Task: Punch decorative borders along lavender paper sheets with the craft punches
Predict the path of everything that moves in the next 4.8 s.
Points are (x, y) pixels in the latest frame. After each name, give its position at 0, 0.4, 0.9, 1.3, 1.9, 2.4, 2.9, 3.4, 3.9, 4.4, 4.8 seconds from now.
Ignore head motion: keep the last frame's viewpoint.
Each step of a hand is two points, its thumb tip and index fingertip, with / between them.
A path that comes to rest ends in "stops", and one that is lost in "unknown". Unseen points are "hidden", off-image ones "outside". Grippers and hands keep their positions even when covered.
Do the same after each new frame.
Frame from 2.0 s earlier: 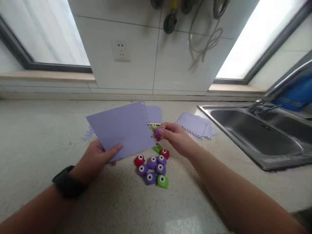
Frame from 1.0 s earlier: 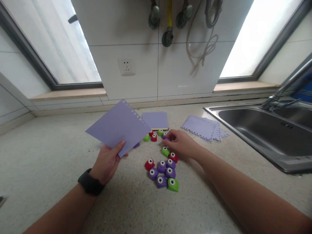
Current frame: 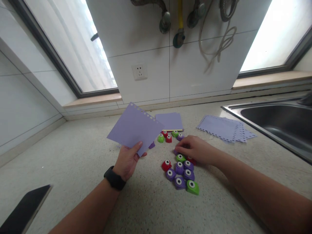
lavender paper sheet: (135, 128) (133, 129) (133, 130) (134, 129) (134, 129) (134, 129) (140, 131) (133, 129) (141, 131) (147, 134) (148, 135)
purple craft punch: (180, 137) (180, 137) (180, 137) (180, 137) (181, 139) (183, 132) (187, 126) (185, 127) (185, 126) (184, 130) (183, 133)
left hand: (143, 142)/(138, 133) (144, 143)/(139, 134) (144, 143)/(139, 135) (144, 143)/(140, 136) (144, 144)/(141, 138) (145, 144)/(142, 138) (147, 145)/(144, 138) (142, 142)/(138, 139) (144, 143)/(141, 135) (151, 147)/(149, 148) (150, 147)/(149, 147)
right hand: (175, 149)/(180, 154) (182, 138)/(180, 136) (182, 138)/(180, 136) (183, 137)/(182, 136) (182, 140)/(180, 137) (182, 133)/(184, 131) (188, 126)/(189, 124) (189, 125)/(189, 125) (187, 127)/(187, 124) (183, 137)/(183, 127) (181, 142)/(183, 130)

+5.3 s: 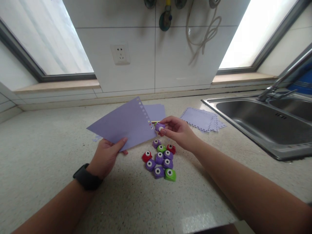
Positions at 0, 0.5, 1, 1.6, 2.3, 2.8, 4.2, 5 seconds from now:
purple craft punch: (160, 128) (158, 131) (156, 133) (157, 135) (156, 137) stops
left hand: (129, 139)/(128, 139) (129, 139)/(127, 138) (130, 138)/(126, 139) (129, 139)/(125, 137) (130, 139)/(126, 139) (131, 140)/(126, 142) (132, 140)/(127, 144) (131, 140)/(126, 146)
right hand: (159, 131)/(160, 125) (157, 134)/(158, 127) (156, 137)/(153, 129) (156, 139)/(152, 131) (155, 140)/(156, 133) (156, 140)/(155, 132) (155, 142)/(154, 133) (155, 143)/(153, 135)

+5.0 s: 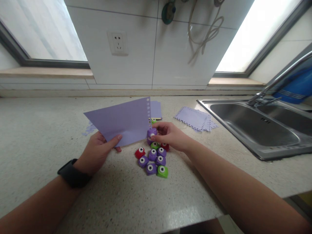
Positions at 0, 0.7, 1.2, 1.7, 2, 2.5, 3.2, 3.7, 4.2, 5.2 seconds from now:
left hand: (125, 135)/(119, 141) (126, 136)/(120, 143) (125, 136)/(122, 140) (125, 137)/(122, 135) stops
right hand: (150, 139)/(148, 132) (150, 141)/(149, 134) (149, 142)/(153, 137) (150, 142)/(151, 136) (150, 139)/(151, 135) stops

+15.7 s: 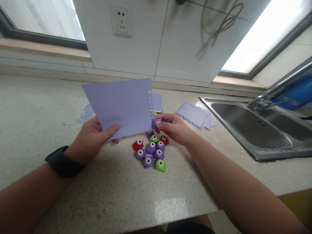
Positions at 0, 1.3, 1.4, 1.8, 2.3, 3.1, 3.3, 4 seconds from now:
purple craft punch: (156, 124) (154, 125) (154, 126) (155, 128) (156, 129) (159, 123) (162, 117) (160, 124)
left hand: (123, 126)/(119, 121) (123, 126)/(120, 120) (123, 126)/(120, 120) (123, 127)/(119, 122) (124, 128)/(118, 124) (124, 127)/(119, 122) (123, 125)/(118, 121) (117, 122)/(116, 116)
right hand: (156, 126)/(152, 123) (152, 128)/(151, 126) (151, 128)/(151, 126) (151, 131)/(154, 128) (151, 133)/(156, 131) (156, 124)/(157, 122) (161, 115)/(160, 119) (158, 124)/(162, 127)

